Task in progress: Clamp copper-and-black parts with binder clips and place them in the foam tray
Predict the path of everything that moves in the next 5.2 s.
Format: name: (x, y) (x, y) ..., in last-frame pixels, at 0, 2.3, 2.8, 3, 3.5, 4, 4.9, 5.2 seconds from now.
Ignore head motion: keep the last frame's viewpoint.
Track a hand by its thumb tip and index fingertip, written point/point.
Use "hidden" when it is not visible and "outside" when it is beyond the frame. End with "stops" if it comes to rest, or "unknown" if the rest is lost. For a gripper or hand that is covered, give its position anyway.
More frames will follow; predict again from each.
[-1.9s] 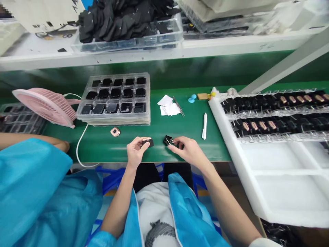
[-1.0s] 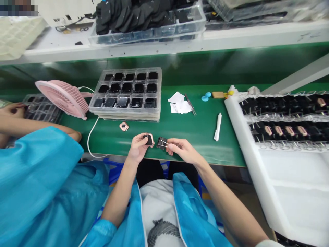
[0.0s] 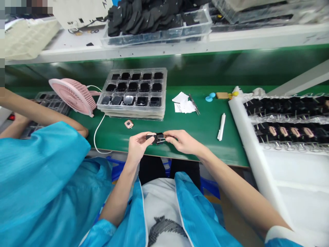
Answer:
copper-and-black square part: (153, 139) hidden (159, 135) (161, 140) (153, 142) (145, 147) (149, 147) (149, 147)
black binder clip: (160, 138) hidden (158, 138) (155, 140) (147, 145) (139, 148) (142, 148) (142, 147)
black binder clip: hidden hidden hidden hidden (179, 143) (159, 144) (155, 145) (155, 145)
right hand: (166, 138)/(162, 139) outside unknown

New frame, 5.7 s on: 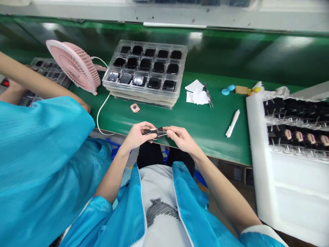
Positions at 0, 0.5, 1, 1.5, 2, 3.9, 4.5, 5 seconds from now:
copper-and-black square part: (154, 132) (175, 138) outside outside outside hidden hidden hidden
black binder clip: (147, 132) (168, 136) outside outside outside hidden hidden hidden
black binder clip: (160, 132) (183, 141) outside outside outside hidden hidden hidden
copper square casing: (135, 108) (135, 108) (135, 108) (135, 108) (135, 108) (138, 113) (150, 120) (146, 117)
left hand: (159, 136)/(155, 130) (181, 138)/(178, 128) (174, 120)/(170, 116) (171, 121)/(168, 118) (171, 122)/(168, 118) (144, 114)/(140, 112) (155, 121)/(154, 121) (152, 118)/(148, 117)
right hand: (166, 130)/(160, 131) (183, 144)/(179, 135) outside outside outside outside outside unknown

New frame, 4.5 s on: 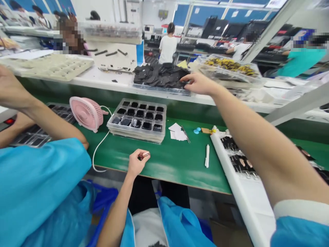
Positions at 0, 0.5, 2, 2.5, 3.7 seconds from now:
copper square casing: (145, 154) (142, 152) (156, 158) (158, 159) (158, 156)
black protective pad: hidden (204, 94) (155, 160) (157, 159) (158, 156)
left hand: (150, 156)/(148, 155) (148, 152)/(144, 152) (155, 162)/(153, 156) (157, 162)/(155, 157) (162, 158)/(159, 154)
right hand: (185, 88)/(180, 83) (200, 103)/(207, 93) (156, 160)/(158, 156) (157, 162)/(160, 160) (160, 157)/(161, 158)

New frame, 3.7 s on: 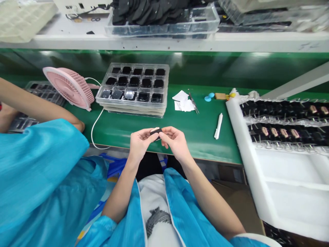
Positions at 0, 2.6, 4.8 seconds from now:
copper square casing: (156, 132) (147, 133) (148, 133)
black protective pad: (156, 132) (147, 133) (148, 132)
left hand: (160, 134)/(157, 129) (151, 134)/(152, 130) (150, 132)/(151, 130)
right hand: (158, 133)/(161, 133) outside unknown

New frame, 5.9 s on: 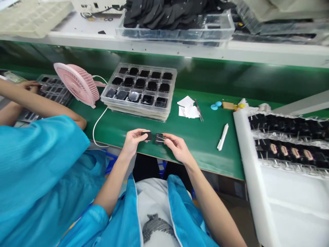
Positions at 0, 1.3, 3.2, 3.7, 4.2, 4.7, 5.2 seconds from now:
black binder clip: (159, 139) (158, 140) (144, 146) (141, 135) (143, 139) (143, 135) (145, 137)
black binder clip: hidden hidden hidden hidden hidden (163, 137) (161, 129)
left hand: (149, 135)/(148, 131) (156, 140)/(154, 136) (147, 137)/(147, 133) (151, 136)/(150, 129) (153, 137)/(152, 131) (152, 135)/(152, 130) (154, 137)/(154, 132)

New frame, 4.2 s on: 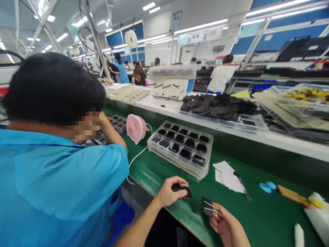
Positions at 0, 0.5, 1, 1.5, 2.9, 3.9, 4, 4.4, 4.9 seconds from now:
copper square casing: (184, 191) (184, 187) (186, 190) (186, 187) (186, 189) (188, 193) (192, 195) outside hidden
black protective pad: (184, 190) (184, 186) (186, 189) (186, 187) (186, 189) (187, 194) (192, 196) outside hidden
black binder clip: (176, 188) (177, 184) (180, 186) (179, 185) (179, 187) (182, 191) (186, 190) outside hidden
black binder clip: hidden (200, 195) (197, 185) (191, 186) (194, 192) (195, 197) (200, 201) hidden hidden
left hand: (188, 191)/(186, 183) (187, 188)/(186, 181) (189, 191)/(188, 185) (189, 191)/(187, 184) (190, 193)/(189, 183) (186, 179)/(187, 176) (184, 178)/(186, 174) (187, 174)/(193, 177) (188, 176)/(192, 176)

